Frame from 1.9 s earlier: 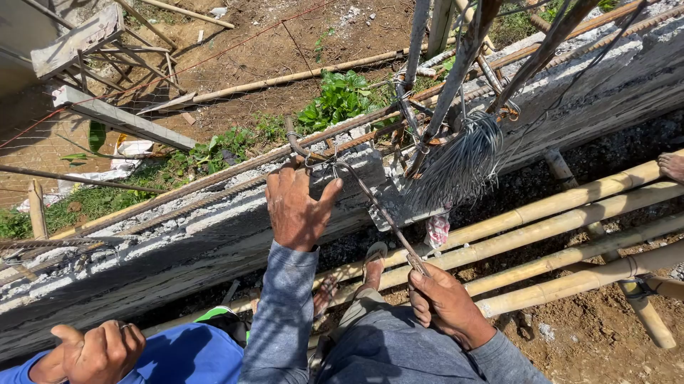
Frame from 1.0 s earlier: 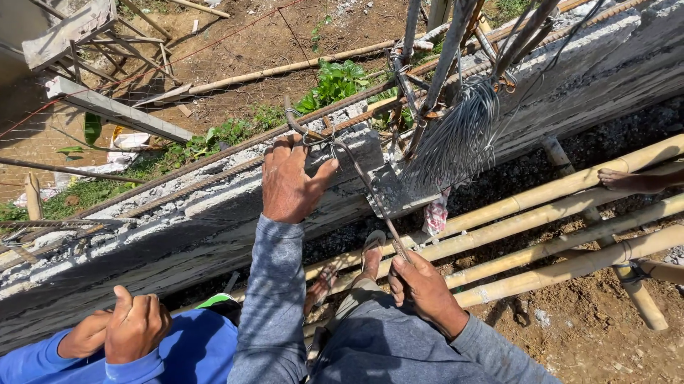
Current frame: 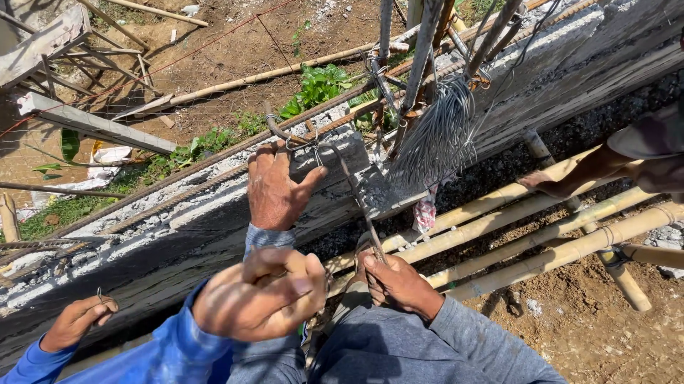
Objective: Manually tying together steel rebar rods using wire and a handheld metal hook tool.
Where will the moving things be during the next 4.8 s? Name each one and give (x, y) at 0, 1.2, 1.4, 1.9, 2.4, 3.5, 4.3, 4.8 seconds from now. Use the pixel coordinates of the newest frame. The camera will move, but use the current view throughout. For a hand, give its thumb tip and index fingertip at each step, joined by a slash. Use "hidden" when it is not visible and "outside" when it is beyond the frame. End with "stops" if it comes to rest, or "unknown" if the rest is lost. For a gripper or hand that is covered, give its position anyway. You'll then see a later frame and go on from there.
metal rebar tying hook: (366, 213) (409, 238) (417, 237) (425, 239) (424, 238) (434, 249) (439, 248) (476, 202)
short bent piece of tie wire: (316, 149) (285, 111) (279, 111) (281, 113) hidden hidden outside hidden
left hand: (325, 172)/(285, 151) (290, 129)/(271, 139) (279, 119)/(266, 131) (290, 123)/(277, 127) (300, 143)/(301, 141) (441, 32)/outside (307, 29)/(331, 28) (375, 55)/(362, 51)
right hand: (369, 257)/(371, 278) (426, 273)/(426, 285) (433, 275)/(430, 284) (437, 276)/(437, 280) (436, 273)/(442, 279) (436, 270)/(442, 282) (442, 269)/(446, 277) (458, 238)/(459, 245)

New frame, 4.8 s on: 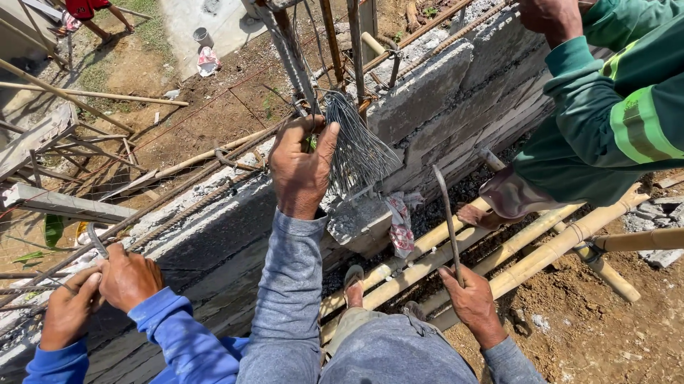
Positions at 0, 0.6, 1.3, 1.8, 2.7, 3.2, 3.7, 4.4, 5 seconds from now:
metal rebar tying hook: (452, 235) (380, 75) (402, 72) (395, 71) (404, 77) (410, 73) (530, 74) (578, 95) (543, 140)
short bent piece of tie wire: hidden hidden hidden hidden hidden hidden hidden (291, 177) (404, 193)
small bunch of folded tie wires: hidden hidden hidden hidden (353, 115) (355, 110) (392, 62) (479, 136) (473, 191)
left hand: (331, 128)/(320, 124) (335, 124)/(328, 105) (338, 124)/(336, 105) (352, 131)/(339, 105) (351, 134)/(342, 109) (357, 135)/(346, 112) (354, 133)/(344, 116) (323, 171)/(325, 154) (424, 209)/(429, 207)
right hand: (441, 272)/(444, 278) (353, 126)/(357, 113) (357, 134)/(357, 131) (355, 132)/(364, 123) (357, 137)/(358, 131) (363, 124)/(366, 124) (428, 70)/(426, 56) (511, 118)/(497, 125) (491, 187)/(481, 190)

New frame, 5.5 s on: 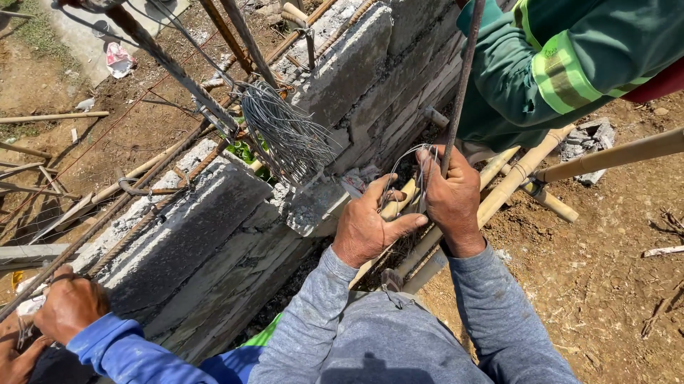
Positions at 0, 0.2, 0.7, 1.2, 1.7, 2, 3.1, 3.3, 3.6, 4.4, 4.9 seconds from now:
metal rebar tying hook: (460, 101) (448, 112) (473, 117) (477, 106) (418, 154) (416, 160) (468, 129) (477, 134) (450, 166) (452, 198) (414, 203)
short bent piece of tie wire: (354, 187) (357, 192) (365, 204) (348, 121) (334, 102) (335, 108) hidden hidden hidden (376, 151) (359, 119)
small bunch of folded tie wires: (411, 160) (406, 170) (414, 176) (417, 90) (390, 67) (387, 66) (431, 203) (435, 208) (442, 241) (445, 262) (416, 272)
left hand: (421, 220)/(392, 178) (413, 212)/(394, 185) (387, 205)/(391, 207) (380, 145)/(388, 151) (369, 106)/(383, 115) (365, 113)/(380, 122) (383, 218)/(379, 217) (383, 220)/(382, 213) (396, 230)/(398, 224) (393, 179)/(399, 173) (362, 145)/(382, 147)
right hand: (422, 155)/(419, 157) (419, 158)/(419, 162) (446, 174)/(435, 169) (439, 162)/(427, 150) (380, 205)/(378, 188) (387, 211)/(382, 204) (481, 186)/(478, 181) (493, 190)/(492, 187) (483, 203)/(485, 199) (443, 244)/(437, 249) (412, 249)/(409, 246)

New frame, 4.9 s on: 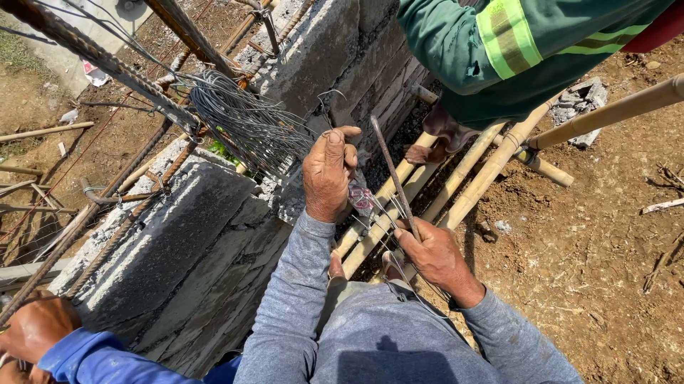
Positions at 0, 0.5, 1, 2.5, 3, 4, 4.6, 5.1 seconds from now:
metal rebar tying hook: (398, 187) (385, 187) (377, 207) (392, 151) (182, 40) (235, 57) (362, 72) (442, 105)
short bent piece of tie wire: (329, 107) (377, 137) hidden (334, 221) hidden hidden (310, 174) (346, 214)
small bunch of folded tie wires: (406, 256) (404, 264) (404, 289) hidden hidden hidden hidden hidden
small bunch of folded tie wires: hidden hidden hidden hidden hidden (183, 28) (325, 145) (396, 187)
left hand: (335, 133)/(357, 133) (366, 158)/(389, 167) (410, 227)/(419, 243) (349, 233)/(352, 231) (200, 149)/(192, 141) (209, 129)/(207, 133) (323, 186)/(320, 158) (358, 218)/(363, 203)
right hand: (399, 233)/(397, 231) (384, 226)/(389, 235) (387, 243)/(383, 249) (369, 180)/(358, 176) (192, 103)/(197, 92) outside (339, 125)/(334, 122) (427, 159)/(419, 138)

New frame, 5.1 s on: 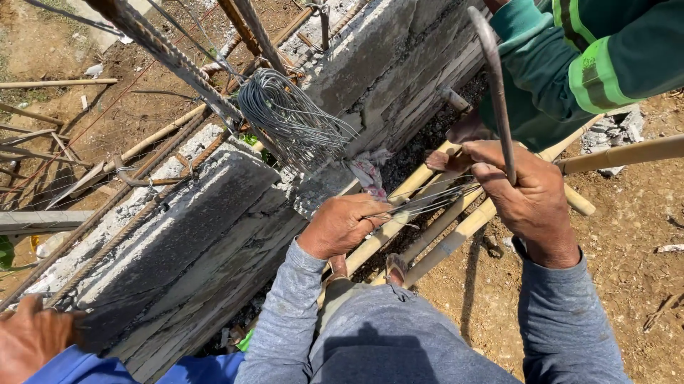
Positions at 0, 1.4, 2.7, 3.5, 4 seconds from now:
metal rebar tying hook: (501, 117) (445, 210) (436, 213) (461, 207) (529, 191)
short bent piece of tie wire: (374, 215) hidden (341, 135) (387, 206) hidden
small bunch of folded tie wires: (433, 196) (431, 259) (425, 254) (439, 259) (465, 240)
left hand: (386, 222)/(393, 207) (404, 216)/(402, 210) (359, 131)/(386, 135) (409, 218)/(415, 204) (404, 206)/(399, 201)
right hand: (475, 173)/(468, 150) (441, 257)/(434, 257) (436, 254)/(435, 261) (446, 242)/(435, 242) (515, 228)/(484, 211)

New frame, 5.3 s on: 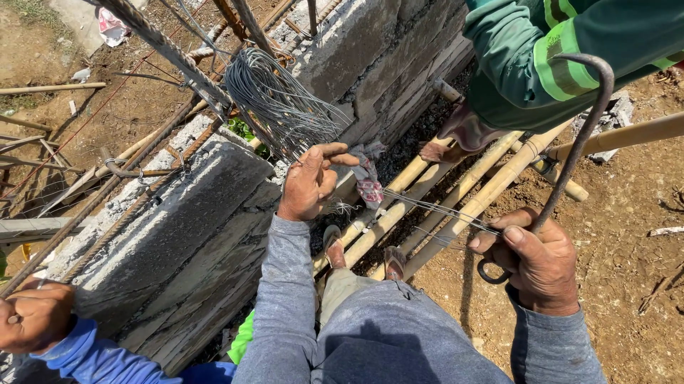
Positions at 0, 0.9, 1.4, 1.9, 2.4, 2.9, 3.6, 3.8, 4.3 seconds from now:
metal rebar tying hook: (569, 165) (555, 158) (517, 156) (393, 161) (395, 74) outside (202, 4) outside outside
short bent piece of tie wire: hidden hidden hidden (343, 164) (294, 171) (241, 173) hidden hidden hidden
small bunch of folded tie wires: (444, 219) (433, 212) (419, 221) (381, 213) hidden hidden hidden hidden hidden
left hand: (317, 150)/(343, 148) (278, 130)/(318, 141) (283, 136)/(324, 148) (367, 155)/(399, 176) (315, 168)/(339, 177) (264, 158)/(276, 158) (223, 74)/(216, 65) (232, 75)/(235, 77) (230, 75)/(235, 77)
right hand: (511, 229)/(498, 225) (522, 211)/(504, 205) (488, 209)/(474, 209) (392, 204)/(392, 208) (362, 124)/(361, 109) (235, 67)/(244, 62) (240, 78)/(247, 74) (237, 76)/(244, 72) (253, 76)/(256, 77)

